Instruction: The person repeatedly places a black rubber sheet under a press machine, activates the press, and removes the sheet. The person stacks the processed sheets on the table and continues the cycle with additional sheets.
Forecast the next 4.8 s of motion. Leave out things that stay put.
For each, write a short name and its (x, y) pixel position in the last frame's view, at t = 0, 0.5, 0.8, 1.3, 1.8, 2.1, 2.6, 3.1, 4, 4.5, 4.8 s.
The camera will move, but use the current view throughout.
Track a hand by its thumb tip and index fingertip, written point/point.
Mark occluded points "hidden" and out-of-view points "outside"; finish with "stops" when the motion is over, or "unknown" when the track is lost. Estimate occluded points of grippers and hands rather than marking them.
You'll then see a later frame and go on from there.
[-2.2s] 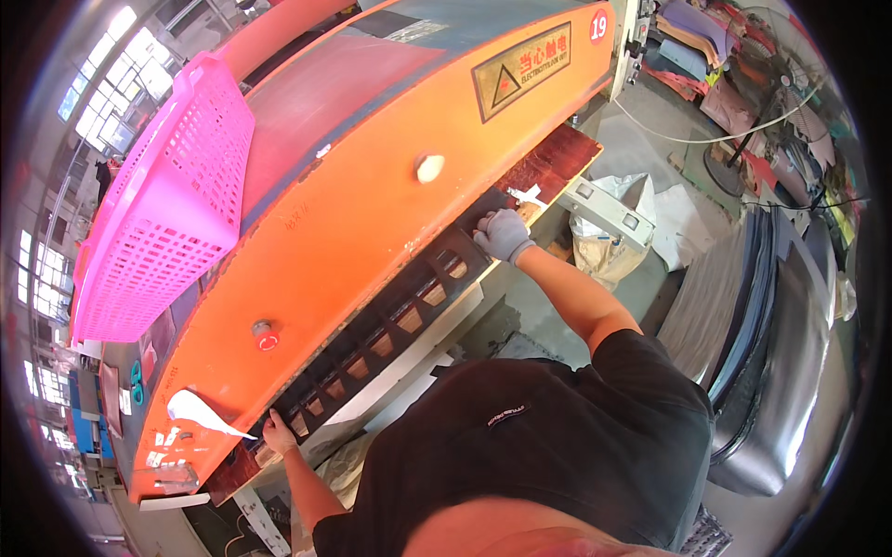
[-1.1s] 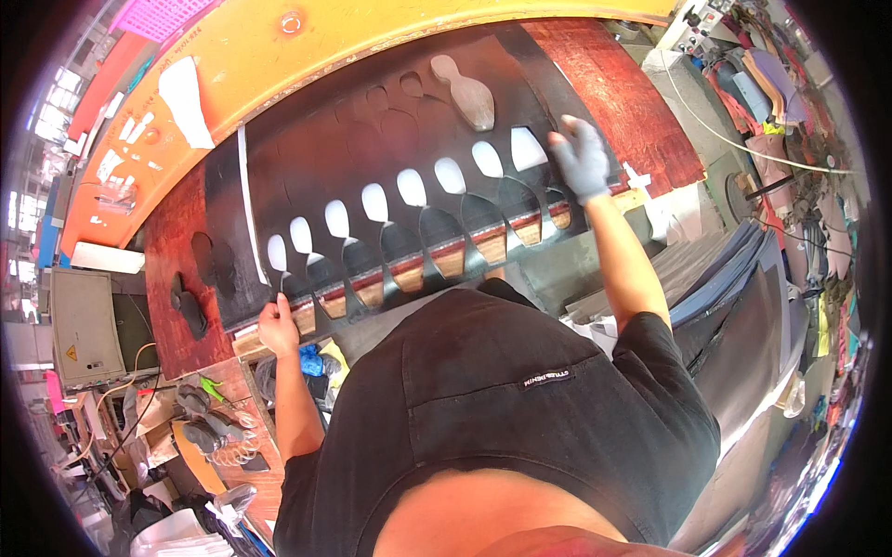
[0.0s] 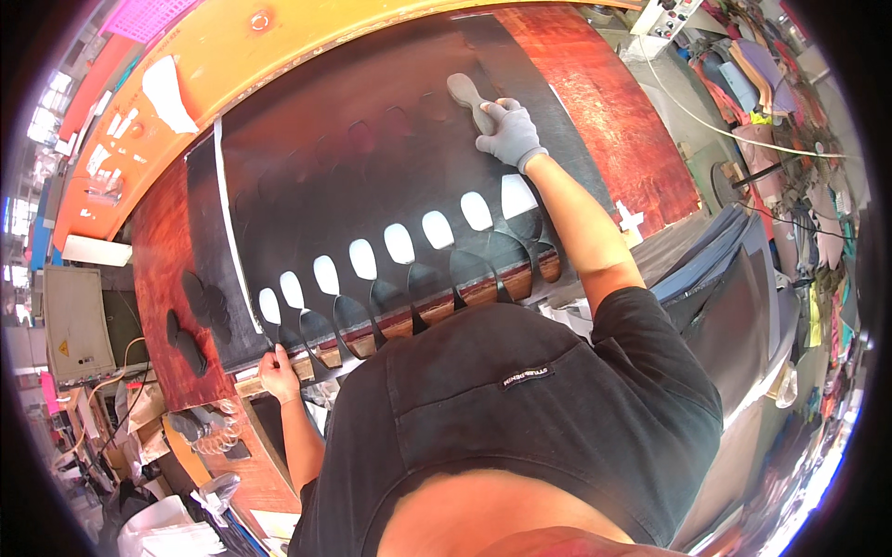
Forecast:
black rubber sheet: (379, 181) (383, 190) (381, 176) (355, 127) (347, 125) (347, 125) (347, 125) (347, 125) (390, 212) (387, 203) (388, 200)
sole-shaped metal cutting die: (472, 103) (496, 113) (496, 113) (496, 113) (496, 113) (496, 113) (496, 113) (496, 113) (561, 124) (578, 154) (578, 154)
red wooden sliding board: (613, 118) (613, 118) (626, 122) (567, 39) (555, 37) (548, 23) (552, 49) (574, 76) (157, 352) stops
left hand: (278, 345)/(281, 364) (280, 350)/(283, 371) (274, 329)/(279, 352) (237, 229)/(239, 253) (226, 153)/(223, 176) (221, 157)/(219, 181) (223, 164)/(216, 183) (239, 240)/(234, 266) (304, 385)/(304, 408) (302, 379)/(303, 402) (305, 378)/(305, 402)
right hand: (482, 143)/(486, 105) (535, 143)/(555, 123) (583, 212)/(591, 207) (521, 104)/(525, 106) outside (464, 60)/(471, 64) (465, 69)/(470, 73) (522, 132)/(527, 133) (563, 145)/(566, 130) (533, 164)/(537, 148) (530, 164)/(542, 158)

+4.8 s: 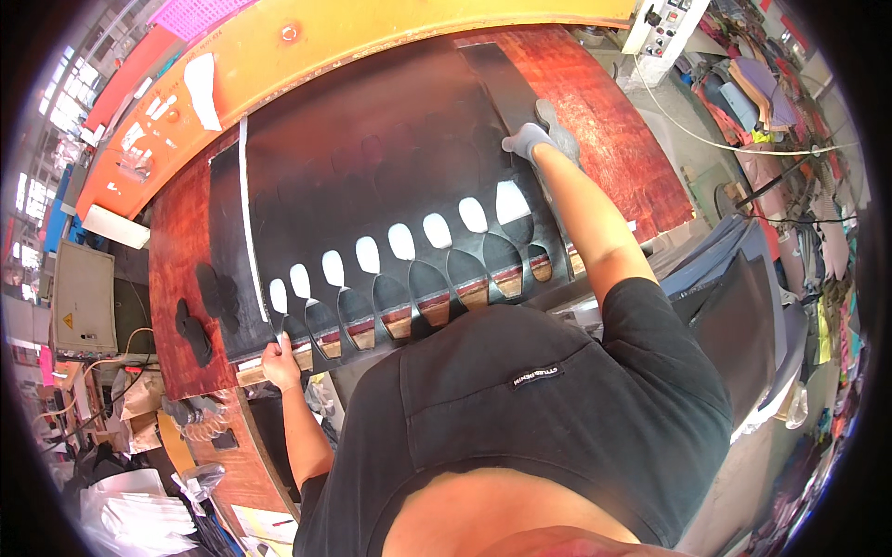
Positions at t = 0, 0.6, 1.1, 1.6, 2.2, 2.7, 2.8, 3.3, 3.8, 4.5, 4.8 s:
black rubber sheet: (383, 188) (382, 191) (370, 201) (376, 221) (371, 196) (370, 189) (365, 189) (382, 189) (381, 203) (369, 233) (376, 217)
bunch of black cut soles: hidden hidden hidden hidden hidden (257, 186) (254, 157) (288, 254) (279, 262) (278, 227) (314, 282)
left hand: (283, 335)/(281, 359) (278, 320)/(285, 338) (252, 331)/(262, 341) (255, 334)/(246, 338) (247, 312)/(259, 304) (261, 316)/(271, 310) (257, 322)/(246, 313) (284, 282)/(276, 279) (282, 276)/(294, 278) (289, 329)/(264, 314) (314, 308)/(315, 311)
right hand: (504, 146)/(517, 143) (510, 141)/(512, 152) (529, 189)/(532, 196) (536, 224)/(536, 231) (330, 302)/(308, 268) (259, 145)/(275, 150) (256, 130)/(263, 136) (297, 272)/(289, 265) (292, 296)/(284, 272) (309, 254)/(295, 245) (332, 308)/(313, 287)

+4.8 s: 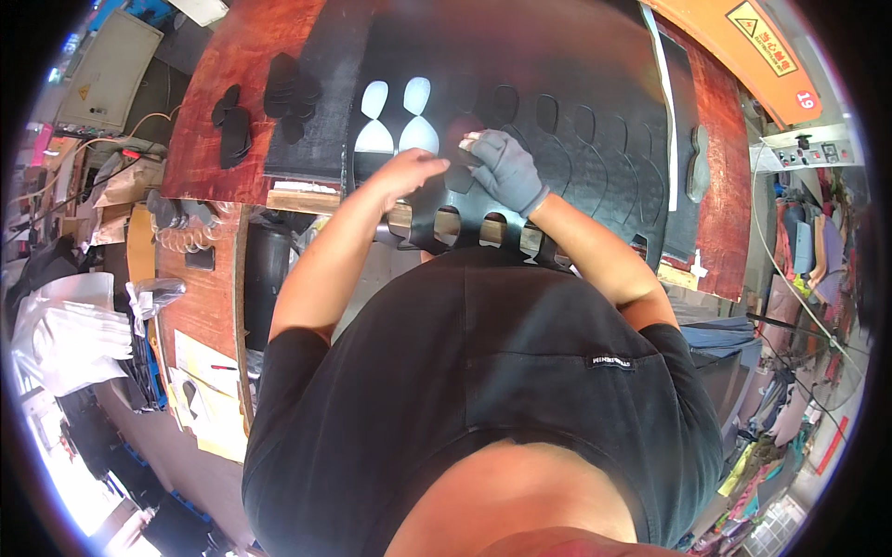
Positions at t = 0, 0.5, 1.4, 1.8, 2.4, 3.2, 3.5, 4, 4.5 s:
black rubber sheet: (516, 111) (509, 96) (515, 104) (508, 99) (512, 105) (519, 95) (523, 97) (525, 87) (519, 84)
bunch of black cut soles: (467, 142) (461, 148) (512, 125) (595, 80) (648, 101) (606, 129) (691, 94) (627, 155) (661, 163)
left hand: (445, 165)/(434, 167) (436, 142)/(449, 144) (485, 151)/(497, 143) (515, 183)/(504, 164) (517, 182)/(507, 141) (560, 183)/(567, 173) (582, 208)/(575, 184) (600, 191)/(608, 188) (623, 200)/(620, 204)
right hand: (470, 176)/(464, 146) (463, 171)/(454, 137) (513, 183)/(512, 148) (594, 121)/(600, 102) (653, 99)/(647, 90) (620, 157)/(622, 133) (682, 142)/(696, 125) (625, 198)/(637, 172) (657, 207)/(659, 180)

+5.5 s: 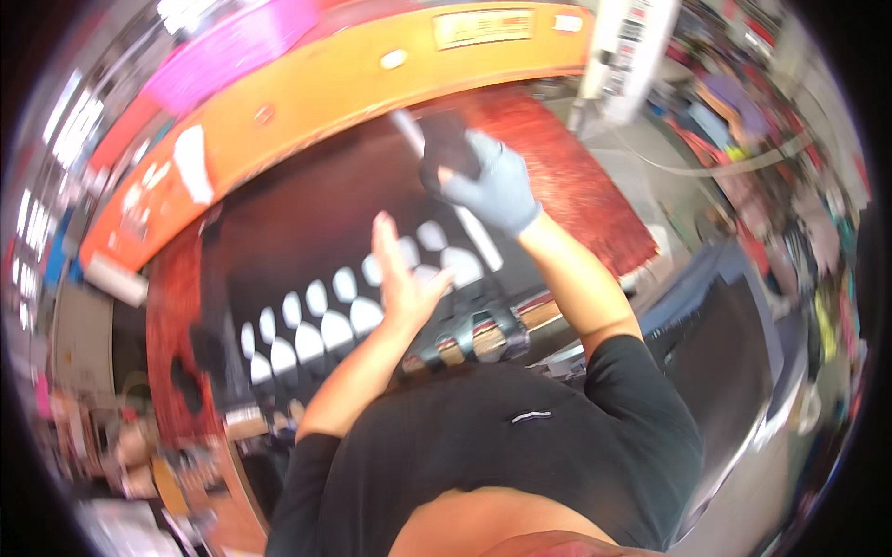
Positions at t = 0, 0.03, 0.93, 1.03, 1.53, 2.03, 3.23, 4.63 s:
bunch of black cut soles: (446, 150) (421, 183) (215, 359) (191, 346) (214, 337) (176, 338) (218, 386) (226, 383)
stack of black cut soles: (209, 348) (209, 348) (209, 348) (209, 348) (209, 348) (198, 342) (232, 384) (235, 383)
left hand: (443, 269)/(383, 224) (442, 264)/(383, 223) (210, 342)/(216, 329) (193, 334)/(199, 323) (213, 316)/(213, 324) (178, 336)/(178, 328) (236, 402)/(209, 384) (250, 396)/(227, 372)
right hand: (450, 179)/(463, 159) (430, 206)/(442, 182) (245, 358)/(251, 356) (222, 348)/(231, 347) (221, 343)/(232, 321) (200, 352)/(205, 335) (254, 373)/(228, 356) (251, 387)/(229, 360)

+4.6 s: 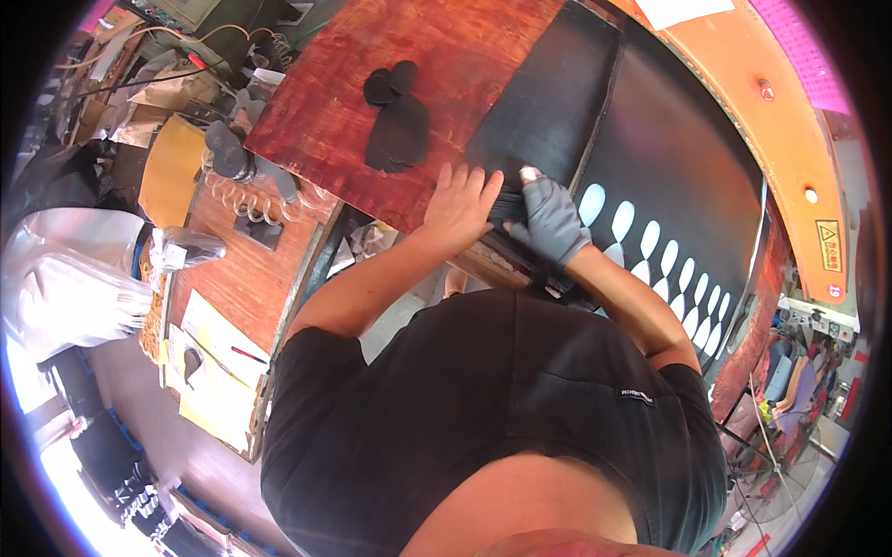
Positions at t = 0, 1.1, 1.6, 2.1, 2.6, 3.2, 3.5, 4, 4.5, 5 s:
black rubber sheet: (662, 195) (662, 195) (657, 238) (669, 261) (670, 255) (686, 260) (693, 260) (686, 253) (691, 228) (691, 228)
sole-shaped metal cutting die: (742, 327) (742, 327) (742, 327) (742, 327) (742, 327) (738, 308) (737, 306) (635, 182) (595, 166) (578, 180)
bunch of black cut soles: (505, 202) (435, 72) (454, 73) stops
stack of black cut soles: (505, 206) (435, 72) (454, 73) stops
left hand: (489, 225)/(500, 181) (444, 65)/(407, 69) (533, 225)/(525, 225) (516, 246)/(514, 253) (543, 178)/(525, 183) (543, 192)/(524, 188) (543, 192)/(525, 189) (556, 203)/(537, 199) (574, 175)/(572, 158) (610, 136)/(617, 121)
right hand: (515, 228)/(524, 178) (646, 288)/(665, 280) (701, 347)/(693, 349) (683, 383)/(674, 387) (706, 334)/(702, 339) (726, 317)/(738, 321) (738, 308)/(742, 310) (662, 199)/(673, 186) (617, 208)/(635, 180) (583, 234)/(619, 204)

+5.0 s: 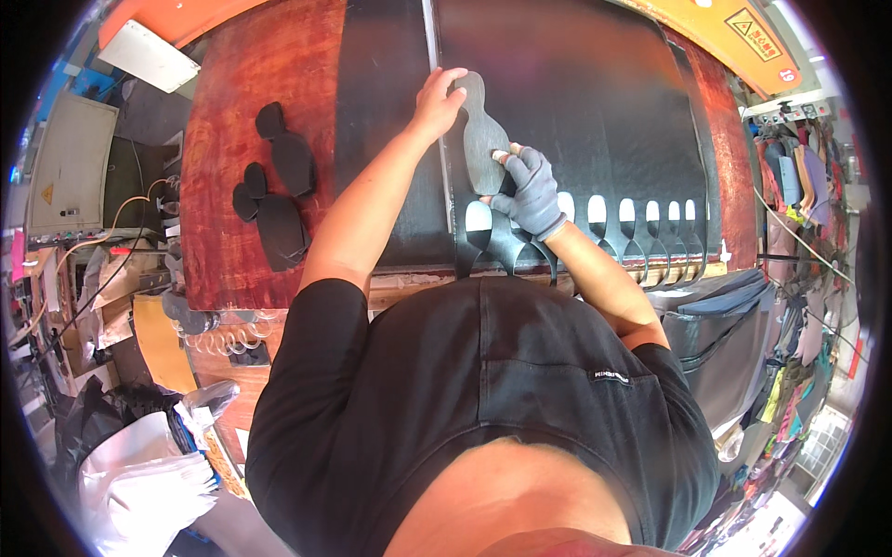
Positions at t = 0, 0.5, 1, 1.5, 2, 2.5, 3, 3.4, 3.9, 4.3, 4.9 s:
sole-shaped metal cutting die: (481, 135) (475, 131) (428, 12) (428, 12) (428, 12) (428, 12) (428, 12) (428, 12) (428, 12) outside outside
red wooden sliding board: (251, 111) (251, 111) (253, 91) (260, 66) (260, 57) (293, 10) outside outside outside stops
left hand: (460, 91)/(459, 72) (454, 81)/(453, 67) (417, 224)/(412, 220) (406, 85)/(393, 97) (383, 14)/(372, 25) (375, 15)/(363, 27) (378, 19)/(367, 29) (399, 1)/(390, 8) outside outside outside
right hand: (489, 201)/(500, 154) (485, 198)/(497, 151) (646, 229)/(659, 222) (626, 98)/(635, 93) (680, 13)/(674, 14) (646, 48)/(645, 59) (649, 61)/(652, 75) (672, 71)/(675, 82) outside outside outside

